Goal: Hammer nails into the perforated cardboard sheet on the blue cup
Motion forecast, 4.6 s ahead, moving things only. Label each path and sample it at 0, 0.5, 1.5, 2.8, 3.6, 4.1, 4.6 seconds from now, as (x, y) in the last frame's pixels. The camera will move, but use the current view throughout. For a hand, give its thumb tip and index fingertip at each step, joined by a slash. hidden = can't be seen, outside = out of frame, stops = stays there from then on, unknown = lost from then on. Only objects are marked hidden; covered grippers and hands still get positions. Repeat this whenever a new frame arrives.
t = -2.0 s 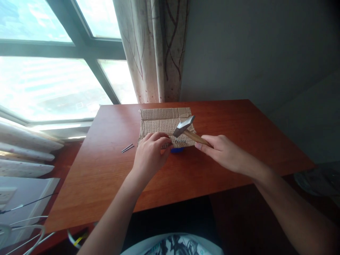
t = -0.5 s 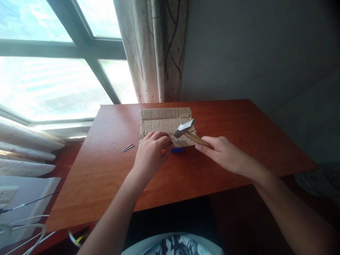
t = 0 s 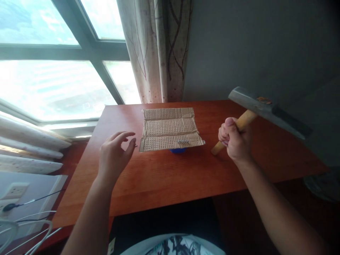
hammer with wooden handle: (246, 119) (251, 120) (252, 124) (255, 124) (231, 121) (210, 129) (206, 131)
steel nail: (135, 147) (134, 148) (174, 137) (177, 138) stops
left hand: (135, 140)/(136, 136) (132, 148)/(132, 148) (172, 139)/(173, 138) (174, 140)/(175, 139) stops
right hand: (226, 119)/(231, 135) (233, 119)/(232, 136) (233, 121)/(232, 138) (235, 121)/(234, 138) (219, 125)/(226, 140) (208, 140)/(213, 146) (206, 141)/(214, 149)

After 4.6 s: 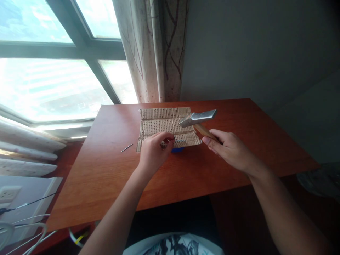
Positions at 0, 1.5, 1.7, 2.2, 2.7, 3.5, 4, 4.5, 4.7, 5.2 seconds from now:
hammer with wooden handle: (203, 130) (194, 129) (190, 133) (190, 133) (191, 134) (188, 137) (190, 135) (252, 118) (246, 116) (247, 118)
left hand: (171, 141)/(173, 141) (171, 141)/(173, 141) (170, 141)/(172, 141) (171, 142)/(172, 143) (171, 145)/(172, 141) (171, 145)/(172, 142) (172, 145)/(172, 141) (131, 144)/(129, 141) (129, 146)/(128, 144) (126, 144)/(125, 144)
right hand: (202, 140)/(211, 148) (196, 138)/(207, 150) (194, 140)/(202, 151) (193, 141)/(200, 152) (194, 141)/(201, 152) (191, 143)/(197, 154) (192, 142)/(201, 152) (231, 115)/(231, 133) stops

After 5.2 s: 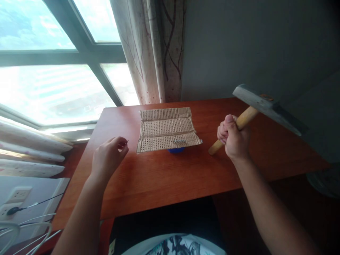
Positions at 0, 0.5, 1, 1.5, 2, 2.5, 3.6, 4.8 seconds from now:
hammer with wooden handle: (246, 117) (246, 120) (247, 120) (247, 120) (242, 121) (212, 123) (187, 134) (184, 135)
steel nail: (126, 142) (165, 138) (170, 139) (170, 139) (171, 139) (168, 141) (167, 143) (166, 143)
left hand: (127, 145)/(126, 145) (165, 141)/(164, 139) (168, 140)/(169, 139) (168, 140)/(169, 139) (170, 141)/(170, 140) (170, 141)/(171, 140) (170, 141)/(171, 141) (168, 145)/(169, 143)
right hand: (228, 115)/(231, 133) (226, 118)/(230, 136) (227, 119)/(230, 136) (227, 118)/(229, 135) (223, 120)/(226, 136) (203, 129)/(211, 139) (192, 139)/(205, 153) (190, 140)/(199, 153)

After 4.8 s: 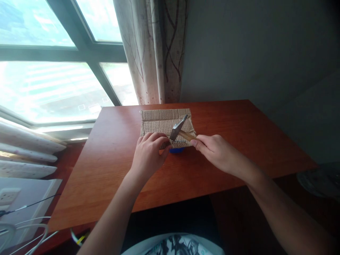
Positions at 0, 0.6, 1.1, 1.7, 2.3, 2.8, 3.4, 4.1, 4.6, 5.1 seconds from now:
hammer with wooden handle: (186, 135) (187, 136) (185, 137) (191, 139) (210, 124) (222, 134) (209, 134) stops
left hand: (170, 145)/(171, 143) (170, 145)/(170, 143) (170, 145)/(170, 143) (170, 145)/(170, 142) (159, 140)/(160, 136) (132, 132)/(132, 129) (150, 142)/(148, 140) (150, 146)/(151, 141) stops
right hand: (192, 140)/(200, 153) (190, 141)/(198, 153) (190, 142)/(198, 153) (194, 143)/(204, 155) (209, 129)/(210, 135) (216, 128)/(217, 127) (204, 130)/(205, 128) stops

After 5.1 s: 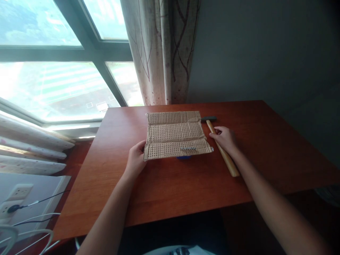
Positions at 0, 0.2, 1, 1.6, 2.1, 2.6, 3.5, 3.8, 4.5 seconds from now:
perforated cardboard sheet: (176, 133) (176, 133) (176, 133) (176, 133) (176, 134) (196, 126) (233, 117) stops
blue cup: (184, 157) (184, 157) (184, 157) (184, 157) (183, 157) (205, 149) (235, 137) stops
left hand: (157, 151)/(157, 146) (156, 152)/(157, 145) (155, 152)/(156, 145) (156, 149)/(157, 143) (173, 157)/(170, 150) (197, 149)/(194, 145) (228, 139)/(225, 131) (186, 143)/(190, 135) (176, 146)/(177, 145)
right hand: (211, 133)/(211, 132) (211, 134)/(212, 132) (210, 134)/(211, 132) (211, 131)/(212, 130) (204, 137)/(200, 135) (226, 132)/(220, 131) (277, 122)/(269, 122) (263, 138)/(255, 139) (175, 136)/(179, 146)

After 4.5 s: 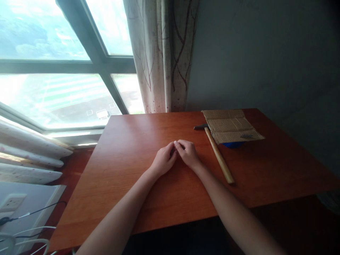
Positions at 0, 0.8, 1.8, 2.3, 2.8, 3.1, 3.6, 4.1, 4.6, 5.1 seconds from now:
left hand: (176, 152)/(178, 151) (174, 150)/(176, 152) (173, 150)/(176, 152) (173, 150)/(177, 147) (174, 150)/(175, 152) (174, 150)/(175, 152) (173, 151)/(177, 142) stops

